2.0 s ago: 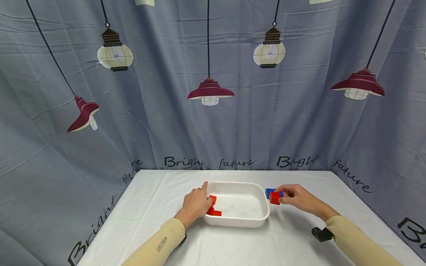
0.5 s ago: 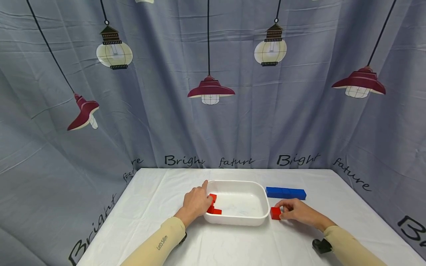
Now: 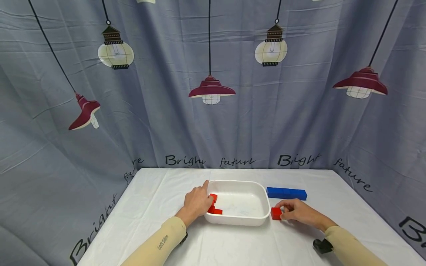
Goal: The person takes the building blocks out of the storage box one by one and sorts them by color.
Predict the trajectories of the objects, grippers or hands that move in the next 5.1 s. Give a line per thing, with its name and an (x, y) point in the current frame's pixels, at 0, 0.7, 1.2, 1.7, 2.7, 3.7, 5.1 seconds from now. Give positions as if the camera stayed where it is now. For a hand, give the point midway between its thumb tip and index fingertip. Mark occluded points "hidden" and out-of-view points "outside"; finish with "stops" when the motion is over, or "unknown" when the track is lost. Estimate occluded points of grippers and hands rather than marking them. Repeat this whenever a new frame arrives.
right hand: (282, 213) (282, 207) (271, 194) (251, 191) (231, 198) (224, 211) (228, 212)

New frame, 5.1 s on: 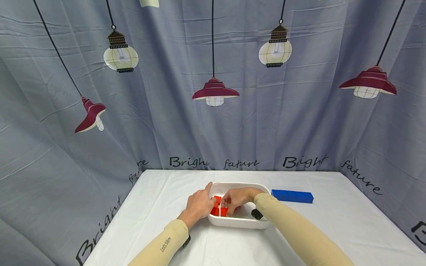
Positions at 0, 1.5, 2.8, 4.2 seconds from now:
red cube block: (224, 211) (251, 197) (290, 205) (290, 217)
right hand: (232, 214) (259, 197) (299, 206) (298, 217)

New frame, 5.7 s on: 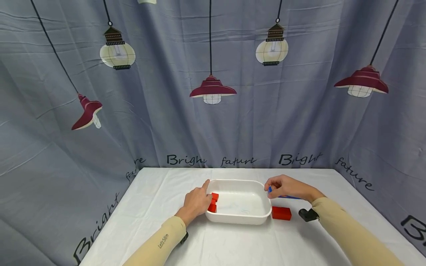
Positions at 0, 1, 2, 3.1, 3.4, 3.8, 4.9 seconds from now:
right hand: (272, 194) (243, 190) (223, 198) (219, 207) (219, 207) (221, 208) (227, 208)

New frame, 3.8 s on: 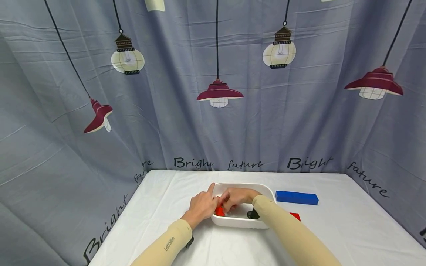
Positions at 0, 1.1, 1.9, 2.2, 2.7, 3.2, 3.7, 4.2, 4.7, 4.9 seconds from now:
red cube block: (220, 211) (225, 212) (243, 205) (252, 201) (268, 199) (285, 201) (298, 207) (306, 215) (307, 221) (306, 222)
right hand: (227, 211) (233, 212) (250, 203) (259, 199) (274, 197) (292, 200) (306, 207) (314, 214) (315, 219) (313, 220)

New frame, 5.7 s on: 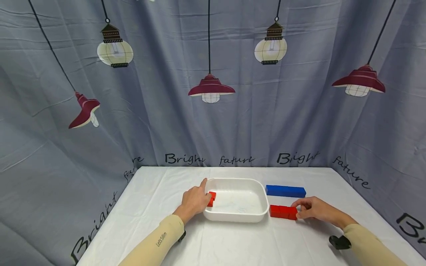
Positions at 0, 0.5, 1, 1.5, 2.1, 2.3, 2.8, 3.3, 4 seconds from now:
right hand: (299, 211) (289, 200) (273, 193) (255, 188) (240, 186) (235, 186) (228, 187) (222, 191) (218, 195)

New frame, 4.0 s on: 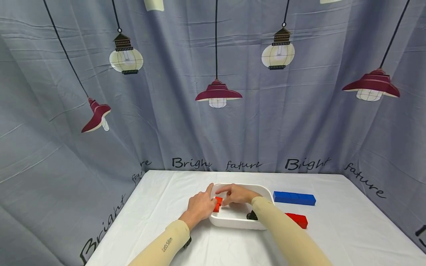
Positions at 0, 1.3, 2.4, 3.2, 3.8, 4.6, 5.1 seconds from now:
small red block: (219, 200) (222, 203) (230, 198) (253, 196) (276, 200) (299, 209) (310, 215)
right hand: (224, 200) (228, 206) (236, 200) (258, 198) (281, 202) (304, 212) (316, 216)

